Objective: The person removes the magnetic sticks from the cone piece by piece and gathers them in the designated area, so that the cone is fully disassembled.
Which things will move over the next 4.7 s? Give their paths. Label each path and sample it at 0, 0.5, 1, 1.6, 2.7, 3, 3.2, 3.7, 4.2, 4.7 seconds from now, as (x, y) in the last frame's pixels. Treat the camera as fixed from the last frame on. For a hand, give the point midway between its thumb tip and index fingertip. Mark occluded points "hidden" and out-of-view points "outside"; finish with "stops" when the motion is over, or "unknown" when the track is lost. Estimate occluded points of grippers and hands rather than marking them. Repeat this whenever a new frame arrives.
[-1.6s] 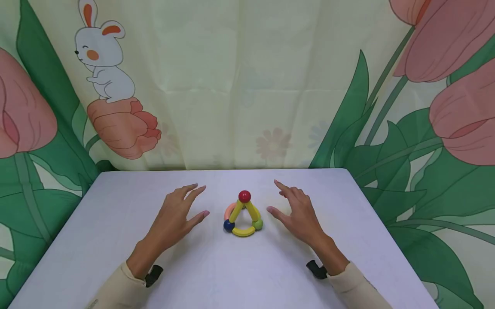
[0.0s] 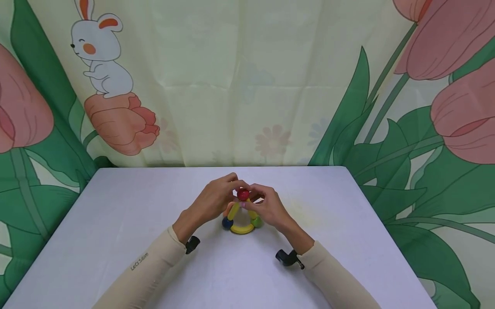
red magnetic ball: (243, 195) (238, 192) (225, 191) (200, 190) (157, 185) (153, 186) (153, 187) (153, 188) stops
left hand: (245, 197) (242, 195) (229, 194) (203, 193) (158, 187) (154, 187) (154, 188) stops

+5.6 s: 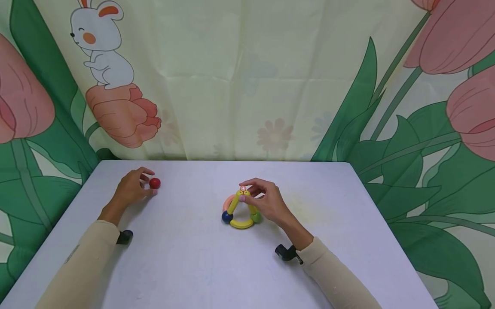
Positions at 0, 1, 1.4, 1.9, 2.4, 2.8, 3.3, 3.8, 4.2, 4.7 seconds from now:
straight yellow magnetic stick: (234, 203) (234, 202) (233, 202) (224, 202) (215, 205) (207, 210) (206, 216) (210, 213) stops
left hand: (155, 183) (240, 198) (239, 198) (229, 197) (210, 200) (198, 211) (196, 220) (218, 205) (240, 193) (242, 199)

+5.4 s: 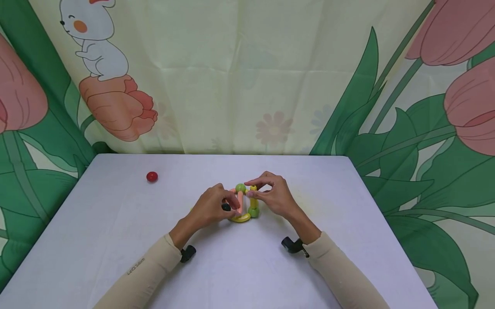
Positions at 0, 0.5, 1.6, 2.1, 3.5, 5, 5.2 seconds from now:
straight yellow magnetic stick: (207, 209) (207, 209) (207, 209) (207, 209) (208, 218) (130, 229) (127, 229)
straight yellow magnetic stick: (254, 198) (257, 200) (274, 211) (273, 215) (282, 213) stops
left hand: (241, 213) (242, 214) (242, 215) (243, 215) (208, 221) (130, 232) (125, 232)
right hand: (249, 190) (255, 193) (283, 214) (282, 217) (229, 216) stops

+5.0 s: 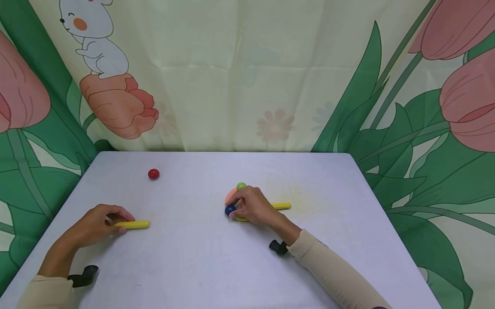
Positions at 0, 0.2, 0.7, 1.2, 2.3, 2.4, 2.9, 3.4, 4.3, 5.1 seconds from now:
straight pink magnetic stick: hidden hidden hidden (245, 206) (245, 206) (245, 206) (243, 203) (242, 202) (229, 198) (208, 199)
left hand: (132, 228) (127, 228) (126, 227) (157, 206) (233, 212) (232, 211) (243, 212) (243, 211) (229, 201) (203, 200)
right hand: (230, 212) (230, 212) (230, 213) (235, 200) (243, 188) stops

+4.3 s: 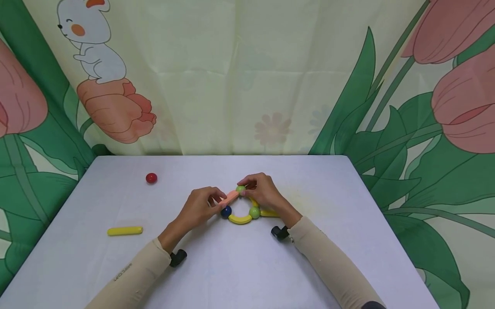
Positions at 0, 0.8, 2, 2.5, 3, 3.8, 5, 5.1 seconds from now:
straight pink magnetic stick: (227, 201) (206, 202) (133, 215) (131, 217) (132, 218) hidden (133, 217) (133, 217)
left hand: (227, 204) (201, 203) (127, 216) (125, 217) (127, 218) (174, 202) (254, 209) (256, 210)
right hand: (241, 190) (241, 191) (241, 191) (242, 191) (241, 191) (241, 191) (266, 207) (268, 209)

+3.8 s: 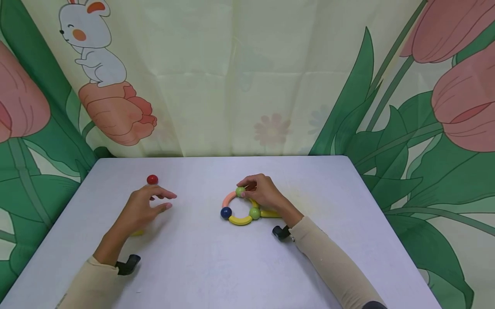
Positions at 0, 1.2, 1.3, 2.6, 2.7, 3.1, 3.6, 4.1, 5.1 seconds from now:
straight yellow magnetic stick: (271, 214) (271, 214) (273, 213) (283, 210) (288, 209) (301, 207) (316, 208) (319, 210) (321, 212)
left hand: (174, 203) (254, 210) (256, 211) (257, 213) (257, 213) (257, 213) (256, 213) (256, 213) (233, 214)
right hand: (241, 192) (266, 207) (268, 210) (281, 212) (285, 211) (299, 209) (314, 210) (317, 211) (270, 210)

